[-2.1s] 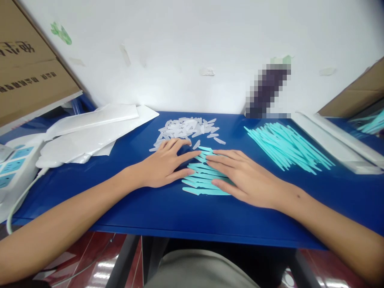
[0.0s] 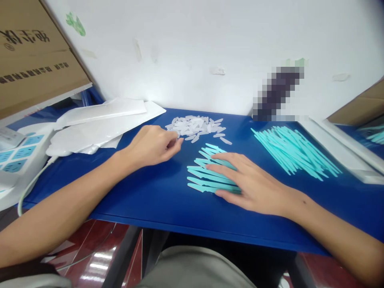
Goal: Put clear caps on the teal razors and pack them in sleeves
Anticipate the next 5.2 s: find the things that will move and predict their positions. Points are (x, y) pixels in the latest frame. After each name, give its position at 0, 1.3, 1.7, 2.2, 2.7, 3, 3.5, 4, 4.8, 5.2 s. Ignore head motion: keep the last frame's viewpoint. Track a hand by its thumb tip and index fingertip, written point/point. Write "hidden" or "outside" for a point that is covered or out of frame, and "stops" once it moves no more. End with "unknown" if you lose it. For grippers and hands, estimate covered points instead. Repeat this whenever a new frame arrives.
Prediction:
teal razor: hidden (226, 148) (227, 147) (224, 162) (225, 174) (223, 181) (219, 195) stops
teal razor: hidden hidden hidden hidden hidden hidden hidden (225, 164) (217, 178) (213, 189)
clear razor cap: hidden (192, 139) (196, 144) (203, 161) (200, 173) (198, 182) (194, 197) stops
clear razor cap: hidden hidden hidden hidden hidden (165, 142) (174, 160) (188, 151) (199, 174) (192, 187)
left hand: (181, 141)/(168, 150) (190, 143)/(196, 140) (196, 146)/(197, 147) (207, 161)/(205, 163) (200, 172)/(208, 175) (166, 144)/(163, 143) (170, 160)/(164, 163) (184, 152)/(174, 159) (200, 184)/(182, 183) (180, 147)/(177, 144)
right hand: (219, 190)/(208, 170) (237, 158)/(233, 159) (238, 154)/(236, 157) (236, 161)/(232, 163) (234, 161)/(231, 165) (233, 159)/(230, 160) (227, 166)/(224, 168) (231, 165)/(226, 165) (223, 183)/(221, 182) (219, 192)/(227, 194)

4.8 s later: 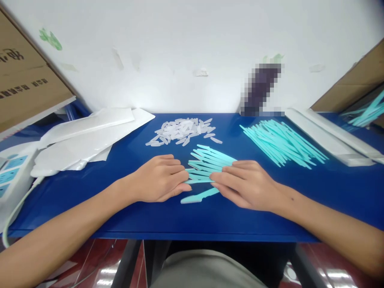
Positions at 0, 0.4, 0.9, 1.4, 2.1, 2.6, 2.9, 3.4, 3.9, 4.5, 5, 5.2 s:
teal razor: (209, 180) (207, 191) (210, 193) stops
teal razor: hidden hidden hidden hidden hidden (213, 156) (210, 157) (208, 166) (213, 183) stops
clear razor cap: (191, 178) (186, 192) stops
clear razor cap: hidden hidden (156, 146) (172, 158) (173, 149) (177, 156) (179, 153) (185, 162) (192, 181) stops
clear razor cap: hidden hidden hidden hidden hidden hidden hidden hidden (177, 153) (185, 154) (187, 148) (187, 149)
left hand: (192, 189)/(175, 189) (170, 153)/(168, 149) (153, 148)/(151, 149) (170, 160)/(177, 154) (176, 144)/(173, 158) (179, 143)/(165, 167) (175, 141)/(177, 163) (185, 160)/(189, 159) (177, 161)/(180, 159) (180, 156)/(184, 154) (181, 152)/(181, 152) (181, 153)/(182, 153)
right hand: (215, 184)/(214, 183) (213, 193)/(221, 194) (216, 183)/(219, 182) (220, 181)/(220, 181) (228, 167)/(229, 169) (230, 159)/(219, 155) (227, 162)/(217, 158) (220, 169)/(214, 168) (220, 176)/(219, 177) (227, 162)/(223, 166) (229, 153)/(227, 153) (228, 153)/(224, 152)

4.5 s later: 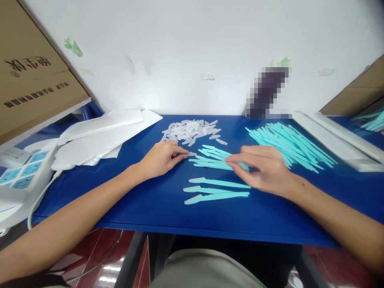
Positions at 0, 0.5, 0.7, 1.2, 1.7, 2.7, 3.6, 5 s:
teal razor: hidden (219, 155) (221, 148) (219, 157) (221, 183) stops
teal razor: hidden hidden hidden hidden hidden (221, 153) (218, 162) (221, 177)
clear razor cap: (190, 154) (192, 148) (192, 149) (196, 156) (196, 176) stops
clear razor cap: hidden hidden hidden hidden hidden (187, 154) (200, 160) (201, 174)
left hand: (186, 155)/(190, 153) (187, 151)/(187, 152) (187, 152)/(188, 152) (193, 157)/(194, 157) (186, 156)/(197, 150) (185, 154)/(183, 157) (194, 157)/(198, 158) (189, 155)/(192, 150)
right hand: (232, 162)/(228, 165) (234, 154)/(231, 154) (232, 154)/(228, 153) (230, 157)/(226, 158) (225, 173)/(225, 173) (230, 156)/(225, 154) (224, 165)/(217, 165) (230, 159)/(228, 159)

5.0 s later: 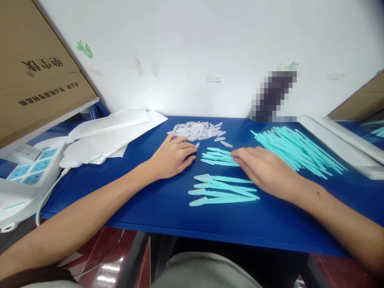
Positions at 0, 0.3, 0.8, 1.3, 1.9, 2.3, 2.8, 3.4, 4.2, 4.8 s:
teal razor: hidden (226, 157) (226, 157) (226, 157) (226, 175) stops
teal razor: hidden hidden hidden hidden hidden (226, 157) (227, 155) (225, 164) (227, 173) (227, 173)
clear razor cap: (197, 146) (193, 150) (197, 154) (202, 152) (205, 172) (205, 170) (205, 170) (205, 170) hidden hidden
clear razor cap: hidden hidden hidden hidden hidden hidden (197, 154) (208, 161) (205, 172) (205, 172)
clear razor cap: hidden hidden hidden hidden hidden hidden hidden hidden (196, 150) (190, 158)
left hand: (194, 156)/(197, 152) (189, 152)/(189, 151) (191, 155)/(187, 156) (195, 153)/(193, 155) (194, 152)/(193, 142) (191, 153)/(194, 151) (202, 158)/(198, 155) (207, 163)/(205, 162) (193, 154)/(195, 156) (191, 158)/(190, 159)
right hand: (236, 161)/(233, 161) (237, 159)/(231, 157) (236, 159)/(227, 156) (237, 158)/(227, 153) (232, 168)/(228, 166) (234, 164)/(233, 166) (239, 157)/(235, 157) (229, 166)/(225, 166) (235, 164)/(228, 163) (236, 159)/(234, 161)

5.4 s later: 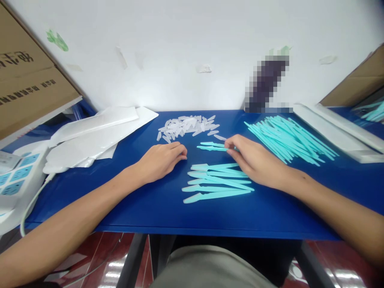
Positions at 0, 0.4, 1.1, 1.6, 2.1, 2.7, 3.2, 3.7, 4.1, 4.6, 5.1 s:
teal razor: (222, 149) (222, 152) (216, 159) (222, 162) stops
teal razor: (220, 149) (220, 149) (220, 149) (224, 149) (228, 153) (226, 152) (226, 151) (221, 152) (220, 158) stops
clear razor cap: hidden hidden hidden hidden hidden (183, 139) (184, 150) (194, 152) (201, 156) stops
clear razor cap: hidden hidden hidden hidden hidden hidden hidden hidden hidden (187, 140) (191, 148)
left hand: (185, 156)/(183, 158) (182, 158)/(180, 159) (195, 161)/(193, 161) (173, 141)/(167, 147) (173, 142)/(176, 132) (180, 150)/(187, 142) (185, 151)/(185, 152) (190, 152)/(193, 155) (186, 143)/(178, 155) (183, 146)/(188, 143) (188, 148)/(187, 150)
right hand: (230, 152)/(228, 152) (229, 153)/(226, 155) (223, 158)/(219, 159) (231, 153)/(228, 153) (239, 153)/(237, 155) (234, 154)/(234, 157) (230, 153)/(227, 155) (227, 153)/(223, 154) (224, 156)/(221, 155) (236, 150)/(230, 150) (234, 150)/(228, 150)

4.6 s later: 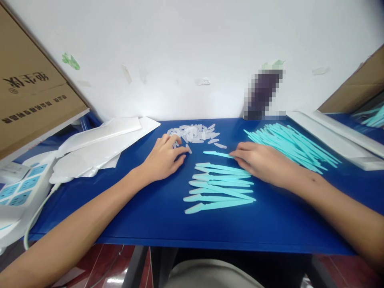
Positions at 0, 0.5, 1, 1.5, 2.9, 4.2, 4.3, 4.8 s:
teal razor: (227, 155) (226, 155) (220, 157) (215, 157) hidden hidden hidden hidden
clear razor cap: (188, 149) (192, 156) (197, 158) (206, 155) hidden hidden hidden hidden
bunch of capped teal razors: hidden hidden hidden (219, 182) (237, 141) (213, 160) (215, 157) (210, 152)
white padded sleeve: (99, 132) (99, 132) (99, 132) (99, 132) (99, 132) hidden hidden (152, 124)
left hand: (185, 155)/(189, 151) (189, 157)/(189, 158) (192, 158)/(194, 160) (200, 179)/(205, 158) (256, 144)/(271, 123) unknown
right hand: (237, 158)/(231, 158) (235, 158)/(229, 158) (233, 157)/(222, 157) (223, 186)/(214, 159) (209, 153)/(223, 163) (204, 166)/(214, 174) (204, 163)/(215, 172) (219, 154)/(219, 158)

